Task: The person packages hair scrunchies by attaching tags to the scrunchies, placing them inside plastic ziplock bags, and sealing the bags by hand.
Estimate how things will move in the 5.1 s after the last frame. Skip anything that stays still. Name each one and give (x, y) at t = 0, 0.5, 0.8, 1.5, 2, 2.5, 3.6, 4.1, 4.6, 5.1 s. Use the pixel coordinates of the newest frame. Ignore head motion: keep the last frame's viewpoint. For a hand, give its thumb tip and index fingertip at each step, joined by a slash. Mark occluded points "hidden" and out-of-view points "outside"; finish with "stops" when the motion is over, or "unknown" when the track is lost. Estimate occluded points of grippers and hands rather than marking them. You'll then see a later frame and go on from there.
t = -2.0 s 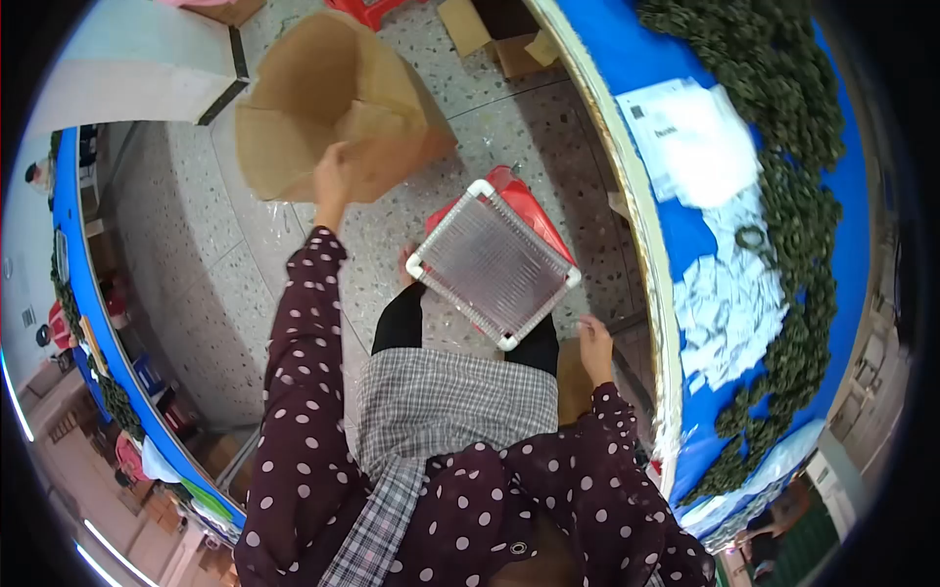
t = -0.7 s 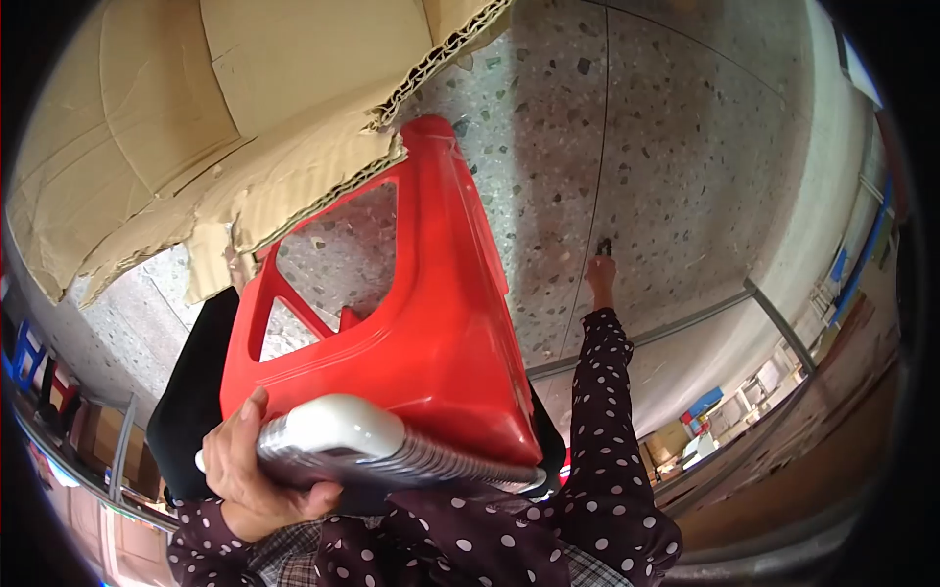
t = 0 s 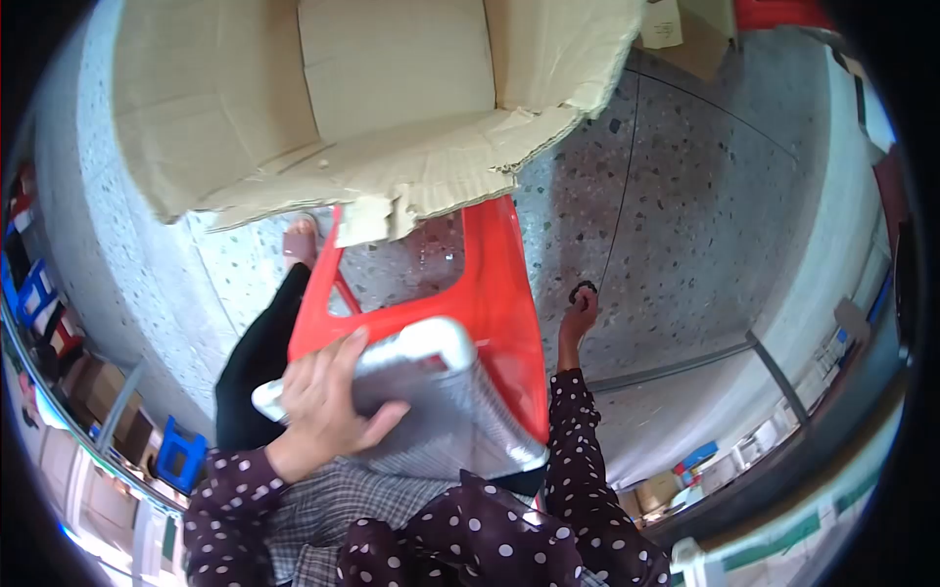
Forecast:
open cardboard box: (374, 95) (374, 95) (374, 95) (374, 95) (374, 95) (374, 95) (374, 95) (374, 95) (374, 95) outside
red stool with ribbed grey seat: (419, 360) (441, 424) (441, 424) (441, 424) (441, 424) (441, 424) (467, 414) (444, 390) (366, 325) hidden
thin green scrunchie: (583, 293) (640, 542) hidden outside outside (748, 566) outside outside outside hidden
left hand: (406, 398)/(360, 329) (458, 457)/(452, 402) outside (720, 586)/(724, 578) (726, 573)/(721, 574) (747, 546)/(743, 548) (528, 421)/(494, 375) (484, 411)/(474, 363) (442, 349)/(430, 321) unknown
right hand: (578, 297)/(578, 289) (628, 525)/(658, 497) outside outside/(715, 571) outside/(729, 577) (738, 555)/(751, 550) (640, 577)/(653, 580) (641, 578)/(662, 575) (644, 580)/(667, 571) (667, 554)/(688, 542)

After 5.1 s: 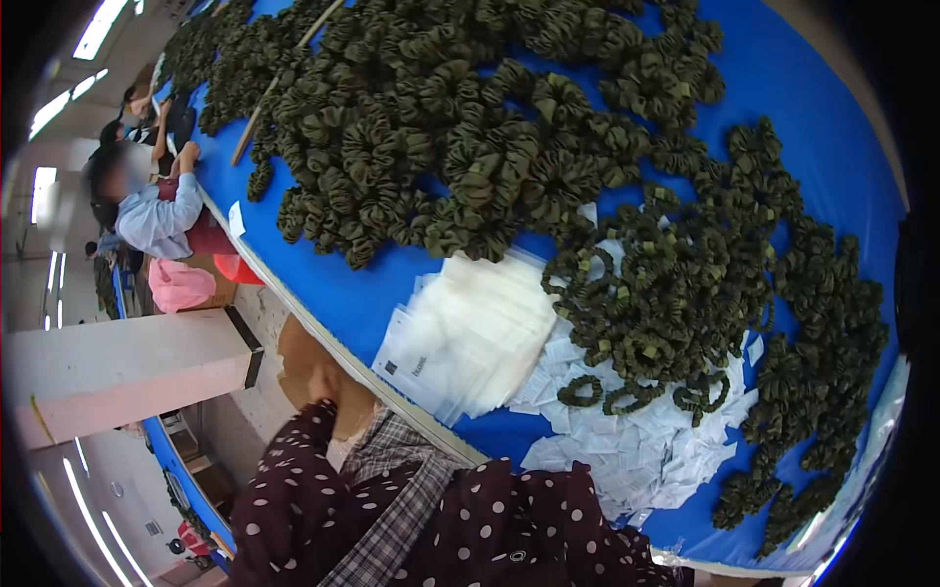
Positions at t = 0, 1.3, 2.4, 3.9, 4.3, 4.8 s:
open cardboard box: (320, 374) (313, 393) stops
thin green scrunchie: hidden (494, 485) (523, 492) (606, 509) (588, 448) (547, 488)
small white tag: hidden hidden hidden hidden (588, 425) (500, 449)
left hand: (333, 347)/(328, 348) (354, 174)/(354, 151) outside (604, 423)/(612, 411) (581, 426)/(585, 417) (493, 443)/(496, 443)
right hand: (520, 468)/(516, 452) (501, 487)/(505, 474) (527, 495)/(534, 489) (600, 508)/(612, 504) (598, 456)/(610, 456) (546, 493)/(555, 489)

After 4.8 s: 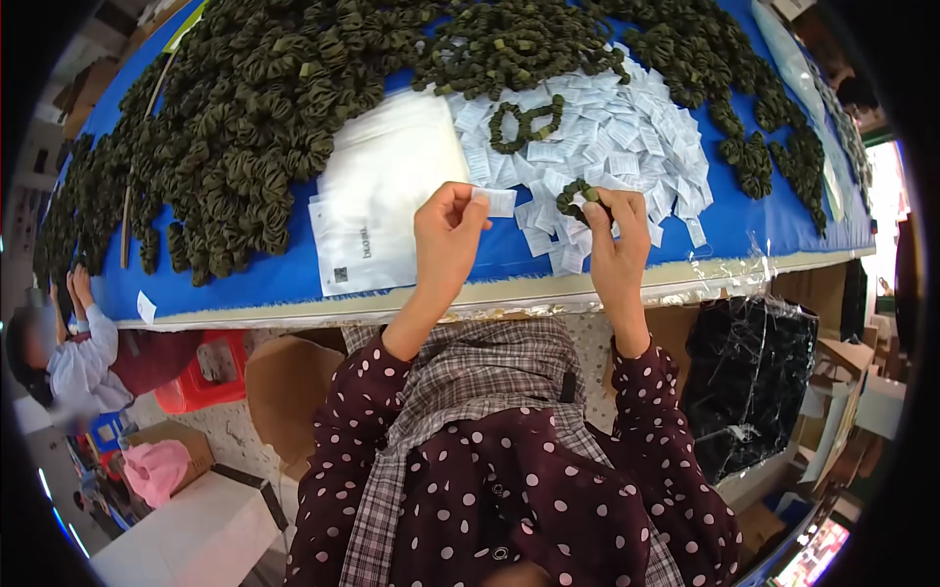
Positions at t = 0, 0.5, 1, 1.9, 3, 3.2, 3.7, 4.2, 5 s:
thin green scrunchie: (577, 200) (450, 222) (437, 234) (459, 273) (415, 246) hidden hidden hidden hidden
small white tag: (495, 203) hidden hidden (440, 294) hidden hidden hidden hidden hidden
large green scrunchie: hidden hidden (244, 180) (453, 305) (425, 252) (425, 252) (467, 247) (496, 259) (490, 263)
frosted plastic bag: hidden hidden hidden (356, 234) (361, 234) (350, 233) (409, 201) (447, 212) (458, 226)
left hand: (482, 200)/(485, 202) (453, 239)/(451, 233) (261, 167)/(222, 163) (413, 294)/(411, 273) (398, 246)/(389, 245) (406, 259)/(396, 252) (439, 268)/(407, 237) (460, 283)/(449, 244) (450, 274)/(438, 237)
right hand: (583, 207)/(584, 191) (465, 231)/(456, 203) (442, 224)/(436, 203) (454, 274)/(450, 260) (422, 237)/(411, 207) (420, 239)/(409, 204) (470, 227)/(480, 196) (502, 235)/(522, 209) (492, 249)/(521, 221)

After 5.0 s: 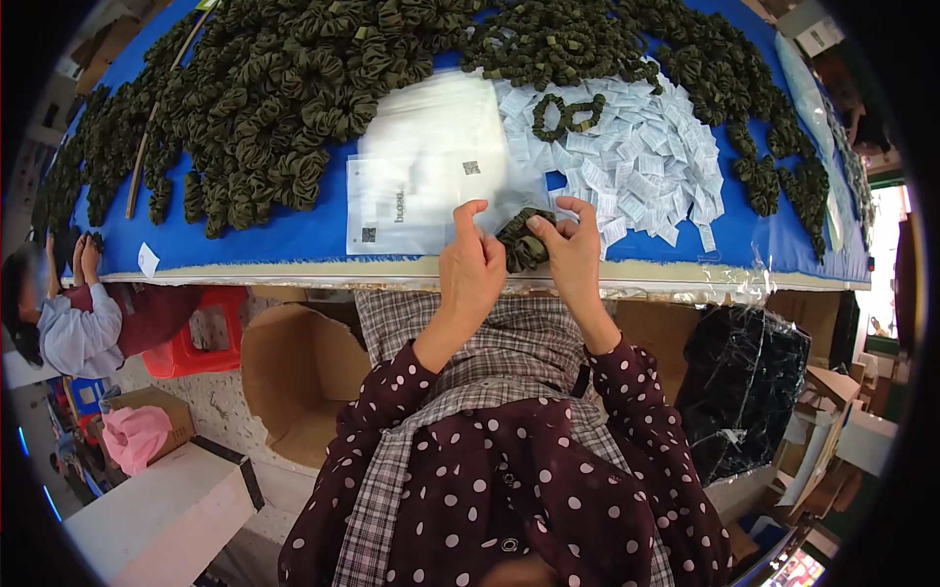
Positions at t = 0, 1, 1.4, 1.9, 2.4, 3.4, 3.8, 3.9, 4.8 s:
large green scrunchie: (524, 239) (526, 138) (518, 205) (515, 183) (499, 196) (515, 215) stops
frosted plastic bag: (502, 198) (528, 156) (513, 204) (511, 192) (501, 209) (518, 224) (517, 228) (518, 227) (518, 236)
left hand: (486, 245)/(480, 207) (493, 185)/(493, 144) (496, 265)/(481, 221) (492, 245)/(476, 204) (498, 263)/(478, 226) (486, 275)/(485, 272) (484, 274)/(484, 273) (484, 275)/(483, 273) (470, 285)/(479, 272)
right hand: (529, 225)/(556, 204) (581, 190)/(584, 143) (546, 231)/(553, 190) (531, 222)/(535, 201) (505, 224)/(500, 190) (502, 290)/(496, 282) (514, 289)/(513, 285) (506, 287)/(506, 289) (688, 295)/(687, 287)

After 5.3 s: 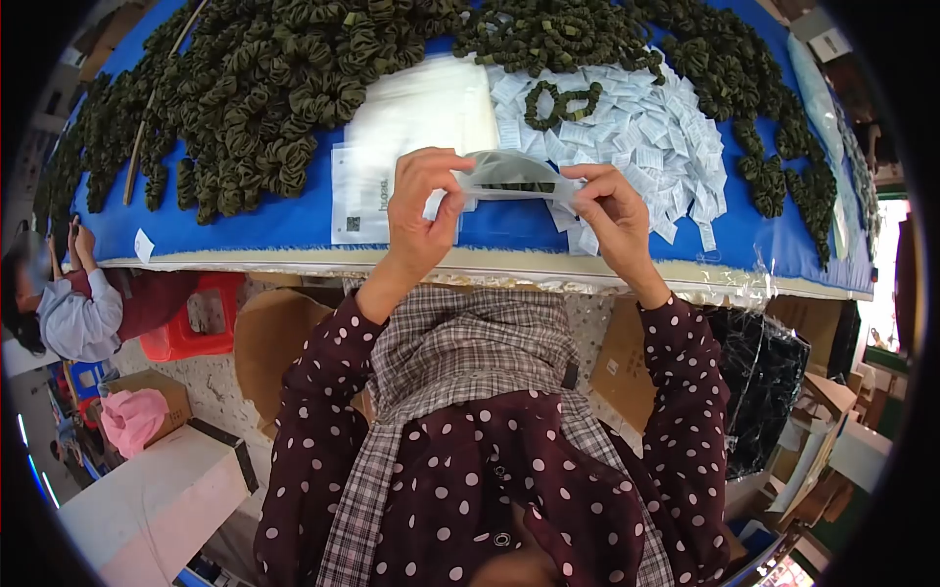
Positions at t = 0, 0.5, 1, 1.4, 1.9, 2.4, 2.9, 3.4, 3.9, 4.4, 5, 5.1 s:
large green scrunchie: (513, 176) (497, 216) (502, 219) (504, 219) (506, 209) (509, 213) (803, 140) hidden hidden hidden hidden hidden
frosted plastic bag: (513, 176) (497, 227) (502, 226) (504, 223) (506, 215) (509, 213) (803, 140) hidden hidden hidden hidden hidden
thin green scrunchie: (579, 103) (579, 103) (579, 103) (579, 103) (579, 103) (579, 103) (579, 103) (579, 103) (579, 103) (520, 229) (518, 221) (497, 219)
small white tag: hidden hidden hidden hidden hidden hidden hidden hidden hidden hidden (508, 197) (486, 189)
left hand: (468, 204)/(466, 201) (459, 266)/(454, 264) (459, 250)/(453, 251) (461, 245)/(456, 243) (505, 269)/(479, 215) (502, 269)/(484, 215) (506, 268)/(477, 217) (461, 374)/(687, 414) (544, 418)/(686, 371) (524, 193)/(533, 180) (484, 201)/(488, 188) (464, 202)/(463, 186)
right hand: (572, 214)/(572, 209) (552, 256)/(554, 258) (547, 241)/(547, 247) (551, 248)/(551, 247) (524, 256)/(542, 225) (524, 225)/(540, 207) (815, 197)/(807, 182) (689, 236)/(687, 231) (606, 108)/(617, 101) (562, 205)/(569, 190) (511, 202)/(511, 188) (481, 200)/(480, 186)

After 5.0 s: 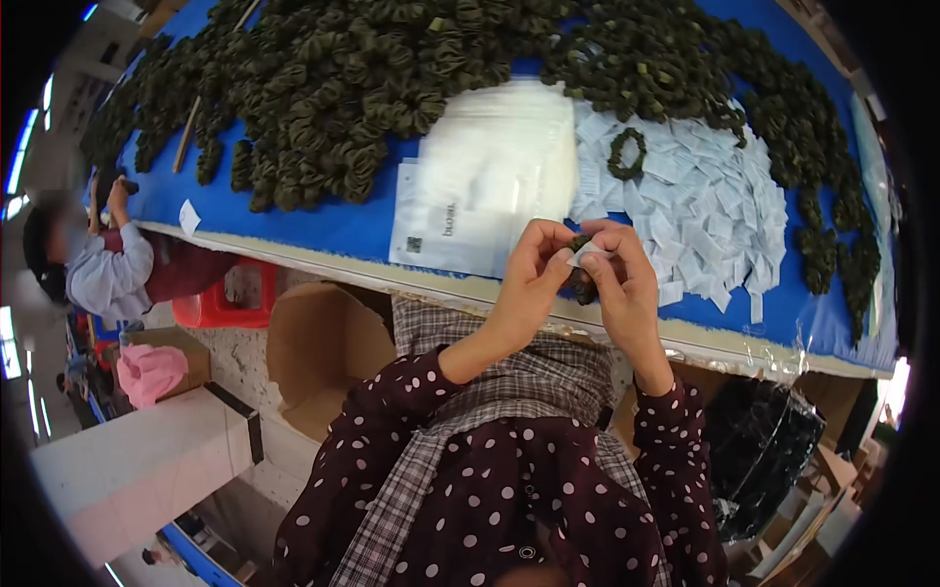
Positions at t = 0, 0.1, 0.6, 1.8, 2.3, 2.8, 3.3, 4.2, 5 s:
thin green scrunchie: (583, 269) (563, 263) (536, 257) (562, 246) hidden hidden hidden hidden hidden
small white tag: (585, 254) (564, 242) (522, 234) (540, 232) (542, 241) (596, 230) (577, 250) (583, 270) (585, 272)
large green scrunchie: (350, 176) (350, 176) (308, 185) (521, 242) (519, 252) (577, 253) (554, 253) (564, 269) (570, 270)
frosted plastic bag: hidden hidden (438, 221) (453, 213) (487, 197) (552, 229) (560, 267) (562, 284) (570, 287)
left hand: (560, 252)/(565, 238) (539, 251)/(541, 233) (338, 186)/(315, 162) (484, 234)/(480, 229) (482, 259)/(472, 240) (552, 282)/(539, 235) (542, 301)/(525, 254) (523, 333)/(524, 310) (522, 325)/(523, 312)
right hand: (587, 261)/(590, 247) (558, 253)/(558, 238) (513, 243)/(514, 215) (537, 235)/(546, 214) (528, 247)/(546, 202) (591, 269)/(625, 235) (599, 277)/(613, 252) (565, 333)/(564, 314) (786, 399)/(782, 397)

